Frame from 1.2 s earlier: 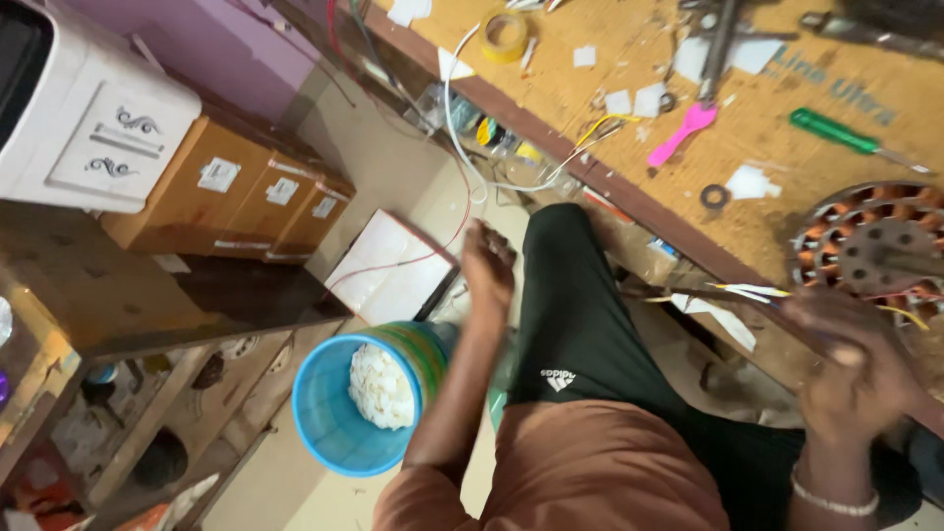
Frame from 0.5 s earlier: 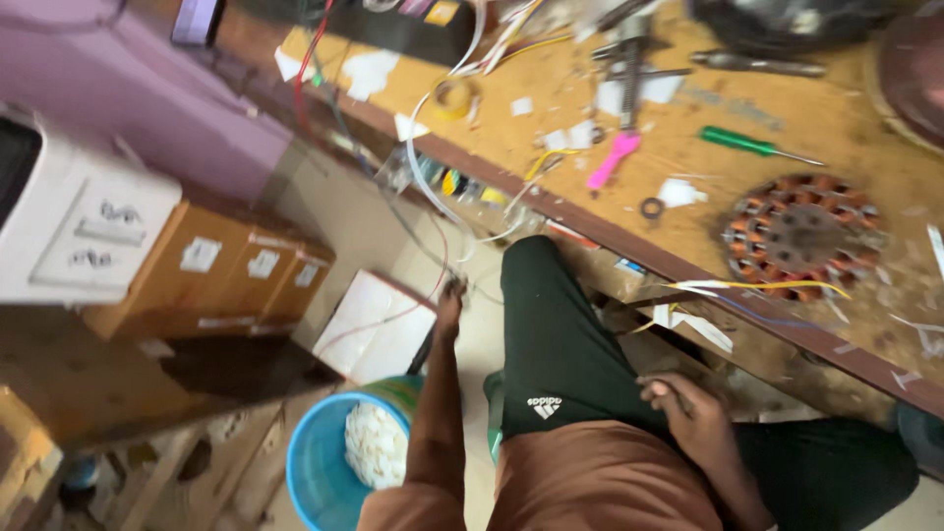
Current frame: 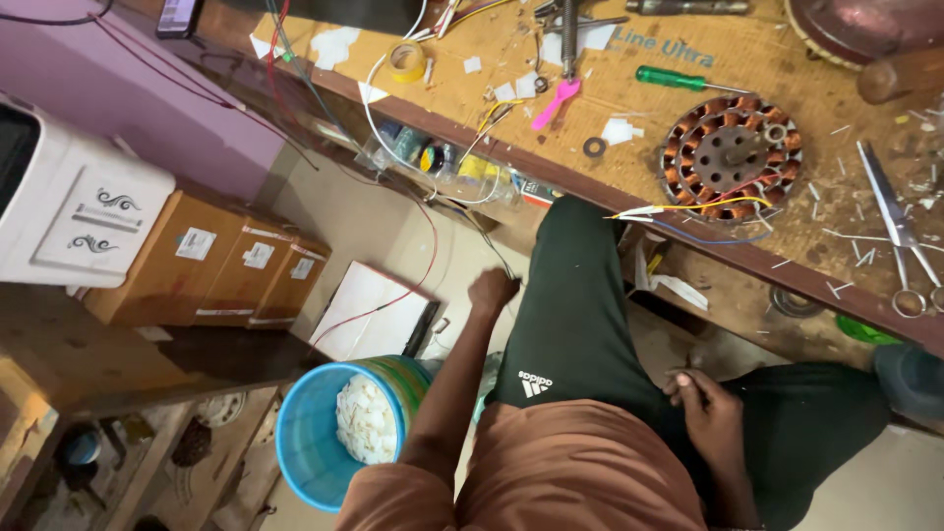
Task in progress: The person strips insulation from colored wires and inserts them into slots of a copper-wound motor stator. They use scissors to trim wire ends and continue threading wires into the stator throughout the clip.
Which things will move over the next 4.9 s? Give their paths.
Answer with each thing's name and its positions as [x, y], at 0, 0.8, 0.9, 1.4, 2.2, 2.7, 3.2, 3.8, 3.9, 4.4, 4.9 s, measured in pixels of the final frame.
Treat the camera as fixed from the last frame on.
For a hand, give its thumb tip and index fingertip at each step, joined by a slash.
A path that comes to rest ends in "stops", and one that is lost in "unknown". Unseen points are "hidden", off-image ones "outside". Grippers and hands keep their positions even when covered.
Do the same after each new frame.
black wire with yellow tape joint: [494, 251] [501, 227] [501, 230] [509, 238] [474, 245] [462, 258] [517, 265] [572, 325] [563, 341] [503, 307] [506, 311]
left hand: [522, 268]/[508, 273] [512, 134]/[503, 135] [509, 141]/[499, 142] [491, 150]/[486, 143] [403, 164]/[389, 147] [498, 265]/[501, 273] [485, 244]/[516, 235] [470, 291]/[494, 283] [446, 293]/[466, 288] [542, 350]/[556, 327] [591, 310]/[609, 317]
right hand: [678, 376]/[668, 373] [665, 352]/[658, 351] [664, 351]/[657, 350] [665, 354]/[658, 354] [657, 373]/[654, 371] [656, 361]/[655, 357] [616, 335]/[577, 338] [836, 407]/[821, 373] [896, 462]/[890, 429] [674, 409]/[641, 416] [662, 452]/[646, 483]

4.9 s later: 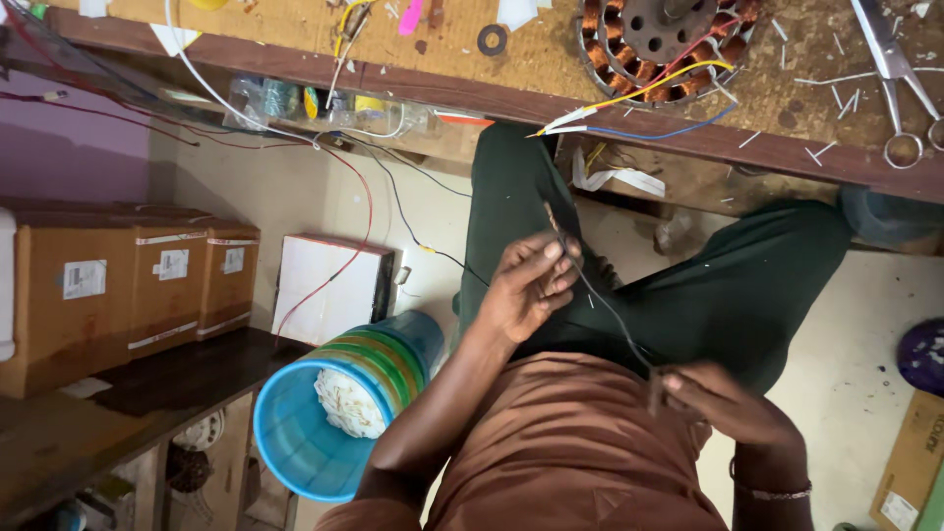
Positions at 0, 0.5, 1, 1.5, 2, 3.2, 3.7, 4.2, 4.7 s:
black wire with yellow tape joint: [466, 268] [452, 256] [440, 243] [450, 260] [440, 251] [421, 237] [431, 235] [415, 205] [465, 228]
bunch of colored stator wires with white sleeves: [627, 99] [627, 99] [627, 99] [636, 111] [645, 112] [686, 68] [697, 64] [695, 49] [691, 45]
left hand: [555, 249]/[577, 250] [564, 284]/[574, 281] [562, 240]/[578, 242] [537, 167]/[536, 145] [554, 185]/[553, 176] [547, 161]/[541, 152] [531, 138]/[538, 136] [542, 121]/[538, 140] [548, 149]/[543, 131]
right hand: [666, 373]/[656, 406] [692, 349]/[670, 358] [616, 272]/[615, 259] [585, 151]/[586, 125] [576, 173]/[574, 151] [567, 156]/[568, 127] [575, 129]/[576, 116] [569, 124]/[574, 111] [575, 140]/[579, 123]

